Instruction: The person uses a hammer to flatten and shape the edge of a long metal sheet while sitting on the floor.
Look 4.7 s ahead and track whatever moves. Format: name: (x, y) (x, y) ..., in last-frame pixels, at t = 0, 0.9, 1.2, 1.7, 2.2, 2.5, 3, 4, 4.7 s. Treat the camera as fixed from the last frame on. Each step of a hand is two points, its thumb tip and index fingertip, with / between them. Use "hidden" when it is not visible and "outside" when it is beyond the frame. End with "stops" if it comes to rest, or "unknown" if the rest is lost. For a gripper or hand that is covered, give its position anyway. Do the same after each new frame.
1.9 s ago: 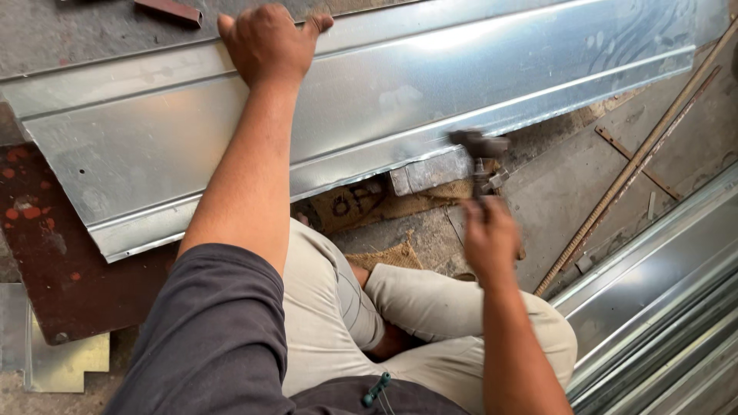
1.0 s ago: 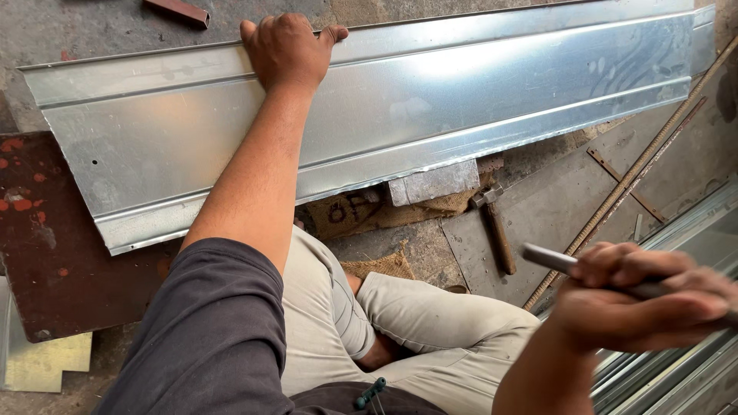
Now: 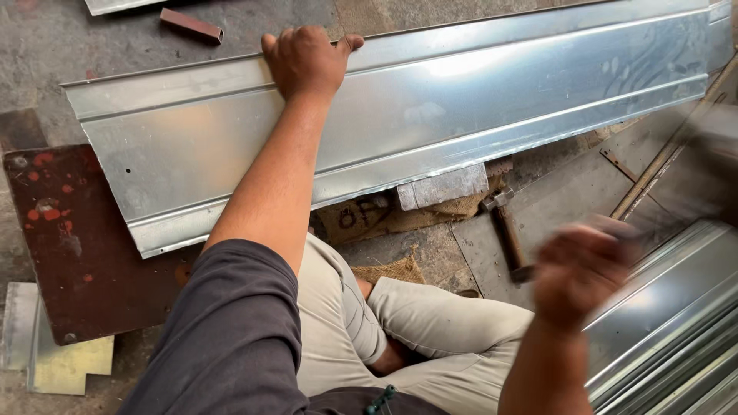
dark metal-handled hammer: (669, 225) (447, 202) (642, 258) (683, 281) (641, 234) (460, 202) (455, 202) (665, 358) (453, 202)
long ribbed galvanized metal sheet: (394, 111) (394, 110) (397, 107) (394, 105) (393, 107) (394, 104) (396, 110) (406, 111) (417, 116)
left hand: (364, 36)/(325, 55) (368, 35)/(328, 58) (369, 37)/(330, 59) (368, 36)/(329, 56) (366, 34)/(330, 57) (367, 34)/(330, 57) (364, 39)/(332, 51) (308, 26)/(273, 48) (318, 31)/(281, 44)
right hand: (577, 242)/(587, 227) (462, 230)/(462, 230) (551, 268)/(540, 255) (573, 273)/(566, 258) (551, 248)/(545, 243) (461, 230)/(467, 232) (447, 232)/(452, 233) (523, 264)/(520, 257) (461, 233)/(463, 237)

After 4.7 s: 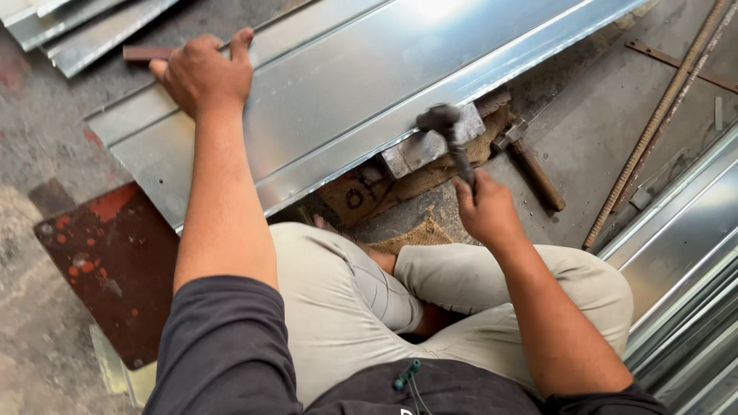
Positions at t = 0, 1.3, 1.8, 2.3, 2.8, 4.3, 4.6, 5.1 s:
dark metal-handled hammer: (453, 144) (527, 116) (478, 135) (457, 143) (444, 154) (671, 231) (489, 131) (451, 143)
long ribbed galvanized metal sheet: (386, 66) (396, 61) (398, 67) (402, 62) (400, 65) (403, 65) stops
left hand: (248, 29)/(224, 58) (255, 34)/(232, 66) (261, 32)/(237, 65) (263, 30)/(240, 63) (266, 31)/(244, 64) (279, 27)/(257, 58) stops
right hand: (471, 174)/(476, 178) (509, 166)/(509, 168) (485, 172)/(487, 176) (469, 175)/(476, 177) (465, 191)/(466, 187) (595, 224)/(578, 212) (486, 181)/(489, 185) (465, 187)/(473, 188)

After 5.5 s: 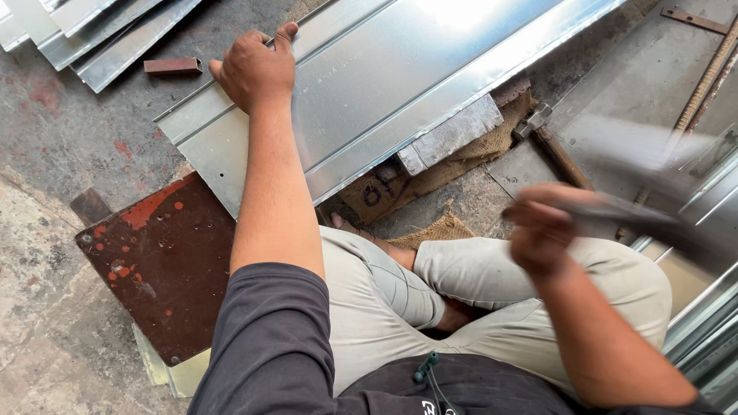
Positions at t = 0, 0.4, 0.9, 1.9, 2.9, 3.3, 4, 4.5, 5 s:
dark metal-handled hammer: (640, 219) (706, 199) (598, 115) (482, 140) (511, 168) (737, 272) (451, 162) (455, 164) (467, 148)
long ribbed galvanized metal sheet: (417, 53) (423, 53) (430, 52) (441, 44) (459, 15) (464, 11) outside (485, 40) outside
left hand: (294, 26)/(275, 60) (298, 22)/(282, 58) (303, 17)/(286, 52) (308, 10)/(290, 47) (316, 4)/(298, 43) (319, 2)/(305, 42) (315, 75)/(268, 39) (222, 135)/(225, 150) (239, 111)/(244, 136)
right hand: (553, 214)/(542, 203) (620, 212)/(612, 193) (553, 186)/(557, 178) (492, 189)/(499, 189) (489, 203)/(496, 199) (612, 246)/(610, 217) (465, 200)/(477, 189) (464, 204)/(474, 197) (467, 188)/(474, 195)

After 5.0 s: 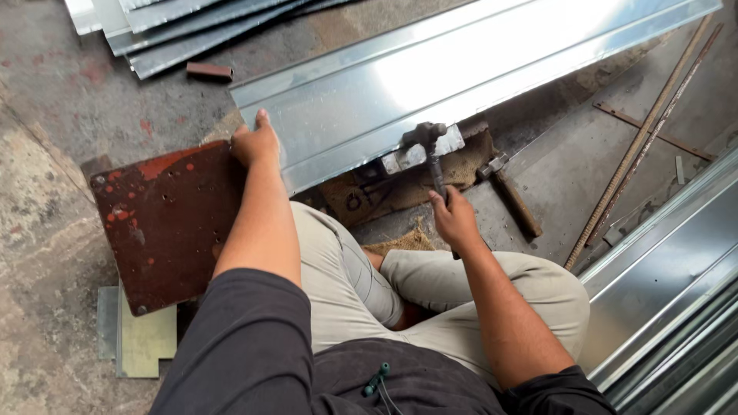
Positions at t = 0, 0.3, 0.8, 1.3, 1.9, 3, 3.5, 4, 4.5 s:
dark metal-handled hammer: (434, 163) (446, 158) (634, 216) (597, 126) (615, 129) (540, 103) (473, 122) (427, 136) (426, 146)
long ribbed galvanized metal sheet: (470, 67) (461, 65) (461, 64) (466, 65) (470, 60) (474, 55) (478, 53) stops
left hand: (263, 112)/(259, 135) (272, 106)/(262, 134) (275, 103)/(265, 132) (277, 104)/(270, 135) (282, 105)/(273, 133) (284, 107)/(276, 133) (288, 106)/(280, 133) (290, 107)/(282, 132) (294, 107)/(284, 130)
right hand: (431, 193)/(437, 203) (439, 187)/(443, 195) (547, 202)/(534, 192) (513, 167)/(506, 170) (531, 167)/(522, 161) (496, 163)/(487, 172) (458, 171)/(460, 176) (436, 178)/(440, 176) (439, 181)/(438, 185)

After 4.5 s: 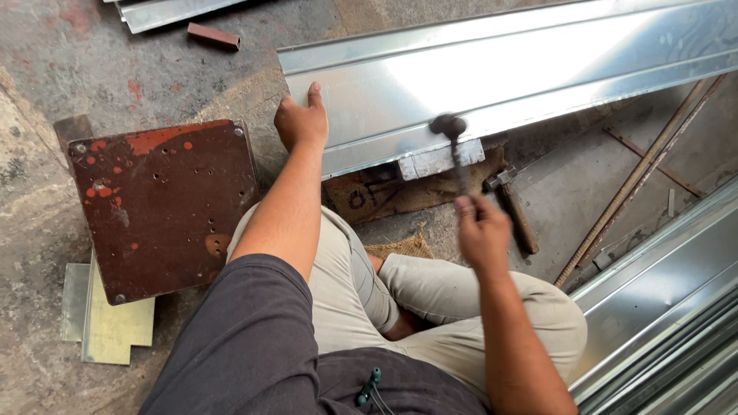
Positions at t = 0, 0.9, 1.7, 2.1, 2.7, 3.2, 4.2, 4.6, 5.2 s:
dark metal-handled hammer: (455, 159) (553, 191) (451, 170) (550, 190) (498, 185) (596, 209) (559, 166) (449, 175) (466, 173)
long ribbed galvanized metal sheet: (530, 69) (533, 69) (538, 67) (536, 65) (538, 67) (542, 60) (548, 62) stops
left hand: (317, 83)/(299, 105) (325, 85)/(306, 108) (328, 86)/(303, 103) (329, 87)/(310, 106) (328, 90)/(311, 108) (335, 94)/(319, 111) (342, 92)/(322, 104) (346, 95)/(322, 106) (350, 96)/(336, 113)
right hand: (462, 199)/(459, 202) (505, 223)/(499, 220) (459, 207)/(457, 209) (498, 220)/(496, 211) (472, 214)/(466, 211) (530, 237)/(521, 221) (532, 224)/(519, 212) (467, 213)/(466, 208) (481, 215)/(475, 211)

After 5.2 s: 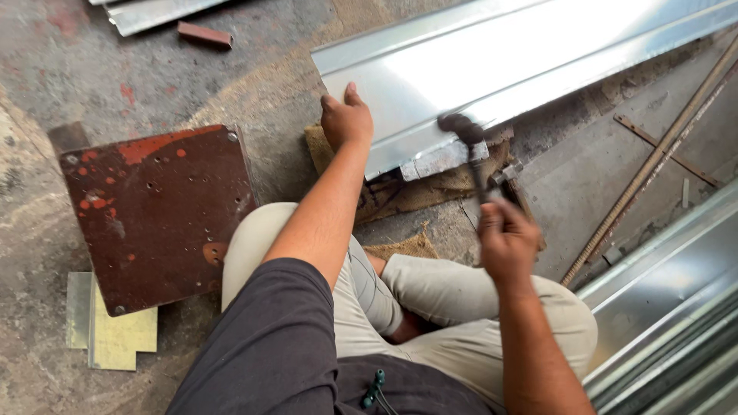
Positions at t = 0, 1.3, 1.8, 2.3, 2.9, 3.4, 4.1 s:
dark metal-handled hammer: (474, 165) (588, 181) (519, 158) (486, 163) (492, 150) (449, 166) (497, 169)
long ribbed galvanized metal sheet: (565, 40) (575, 38) (576, 37) (581, 38) stops
left hand: (352, 84)/(338, 102) (360, 77)/(346, 96) (362, 72)/(347, 93) (362, 71)/(352, 88) stops
right hand: (489, 209)/(484, 204) (544, 231)/(528, 213) (511, 217)/(504, 202) (483, 214)/(484, 205) (493, 211)/(492, 199) (464, 215)/(469, 204) (488, 224)/(491, 204)

